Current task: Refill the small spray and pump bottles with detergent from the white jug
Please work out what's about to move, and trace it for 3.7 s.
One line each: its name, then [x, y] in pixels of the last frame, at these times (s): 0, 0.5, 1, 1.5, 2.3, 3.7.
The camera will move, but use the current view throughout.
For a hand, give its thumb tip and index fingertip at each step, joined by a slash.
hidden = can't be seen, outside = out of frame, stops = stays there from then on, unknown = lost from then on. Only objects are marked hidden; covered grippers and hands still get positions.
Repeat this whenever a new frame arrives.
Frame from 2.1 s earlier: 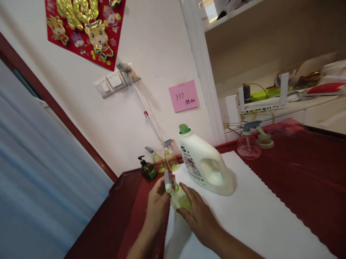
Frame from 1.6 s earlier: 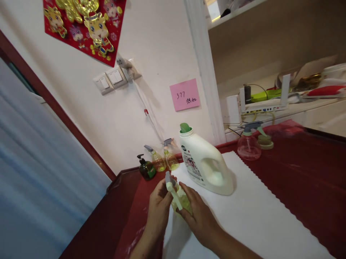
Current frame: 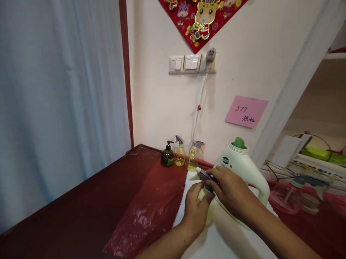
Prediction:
round yellow-green spray bottle: [209, 209] [209, 210] [208, 210] [209, 208] [209, 211] [203, 203]
left hand: [214, 191]/[212, 185] [216, 194]/[210, 184] [219, 196]/[208, 184] [220, 197]/[212, 185] [215, 191]/[213, 183] [199, 179]/[198, 176]
right hand: [209, 179]/[205, 181] [211, 180]/[206, 180] [212, 181]/[208, 179] [214, 181]/[210, 180] [214, 181]/[210, 181] [196, 214]/[203, 183]

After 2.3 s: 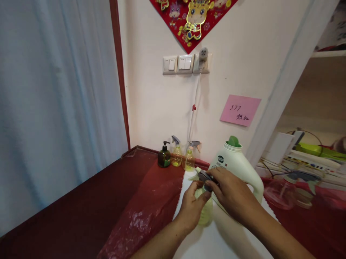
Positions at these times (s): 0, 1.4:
round yellow-green spray bottle: [205, 212] [199, 203]
left hand: [210, 191]/[209, 183] [194, 180]/[194, 177]
right hand: [209, 181]/[206, 180] [193, 214]/[199, 183]

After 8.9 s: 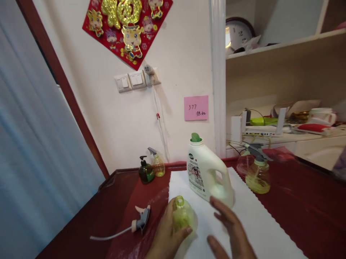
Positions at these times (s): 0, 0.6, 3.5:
left hand: [189, 225]/[177, 197] [187, 235]/[176, 201] [192, 232]/[180, 200]
right hand: [216, 218]/[220, 194] [210, 166]/[216, 159] unknown

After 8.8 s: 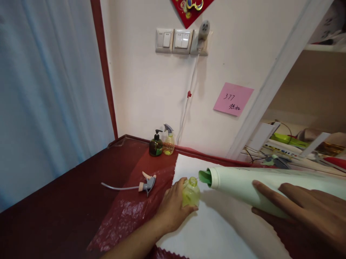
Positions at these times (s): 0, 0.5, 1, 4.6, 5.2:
small yellow spray bottle: [191, 194] [191, 194] [191, 193] [188, 187] [189, 189]
grey and peach spray head: [149, 183] [149, 183] [149, 183] [192, 156] [193, 162]
white detergent jug with green spout: hidden hidden [265, 191] [221, 160] [221, 160]
left hand: [194, 207]/[185, 179] [194, 208]/[185, 179] [194, 208]/[186, 179] [196, 166]/[191, 165] [195, 173]/[192, 170]

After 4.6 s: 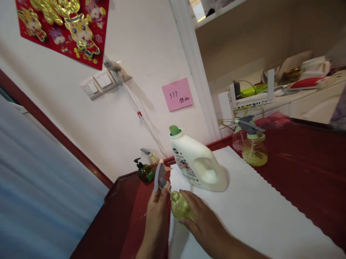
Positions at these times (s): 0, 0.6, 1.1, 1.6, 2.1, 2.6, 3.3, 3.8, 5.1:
small yellow spray bottle: [180, 206] [181, 207] [185, 208] [181, 216] [182, 216] [182, 218] [183, 218] [183, 216] [180, 216]
grey and peach spray head: [161, 178] [166, 182] [171, 190] [171, 192] [172, 191] [172, 195] [173, 194] [173, 194] [171, 194]
left hand: [167, 186]/[170, 183] [172, 192]/[174, 186] [176, 196]/[175, 184] [174, 196]/[178, 188] [182, 204]/[181, 193] [185, 204]/[176, 192] [184, 201]/[178, 194] [187, 202]/[178, 190] [176, 200]/[182, 191]
right hand: [185, 220]/[180, 193] [185, 220]/[180, 193] [184, 219]/[180, 193] [178, 190]/[158, 185] [171, 192]/[172, 195] [173, 195]/[174, 197] [172, 194]/[174, 197] [174, 195]/[174, 196] [172, 194]/[172, 194]

